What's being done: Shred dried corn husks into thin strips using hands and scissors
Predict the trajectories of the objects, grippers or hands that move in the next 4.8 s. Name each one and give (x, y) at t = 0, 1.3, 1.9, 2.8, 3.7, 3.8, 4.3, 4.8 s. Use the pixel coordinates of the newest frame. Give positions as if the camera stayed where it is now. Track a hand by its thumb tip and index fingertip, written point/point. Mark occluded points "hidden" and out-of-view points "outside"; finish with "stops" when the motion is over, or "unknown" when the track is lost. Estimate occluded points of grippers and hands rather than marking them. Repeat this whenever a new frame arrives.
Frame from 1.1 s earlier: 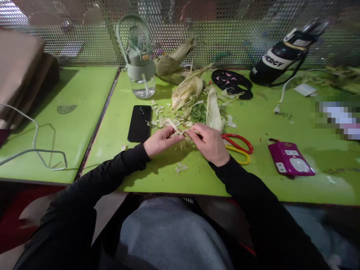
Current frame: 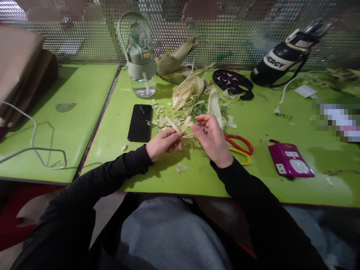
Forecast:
thin pale corn husk strips: (182, 133) (185, 146) (187, 146) (178, 135) (180, 133) (180, 132) (180, 136) (177, 128)
left hand: (183, 133)/(182, 141) (187, 152)/(184, 153) (190, 142)/(191, 151) (179, 130)/(184, 135) (186, 135)/(182, 134) (187, 136)/(182, 134) (188, 136)/(186, 140) (179, 127)/(183, 125)
right hand: (190, 126)/(193, 120) (184, 136)/(182, 138) (186, 135)/(189, 138) (184, 138)/(189, 138) (191, 133)/(196, 142) (191, 133)/(196, 140) (186, 136)/(182, 131) (180, 142)/(187, 142)

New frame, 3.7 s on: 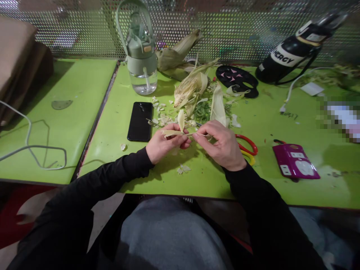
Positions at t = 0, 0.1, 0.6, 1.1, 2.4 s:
thin pale corn husk strips: (182, 133) (182, 133) (183, 136) (180, 128) (186, 159)
left hand: (189, 136)/(184, 134) (190, 136)/(184, 134) (191, 136)/(189, 140) (182, 126)/(185, 125) (193, 160)/(194, 160)
right hand: (194, 134)/(199, 143) (194, 134)/(199, 141) (189, 136)/(185, 131) (183, 143)/(190, 142) (165, 130)/(159, 128)

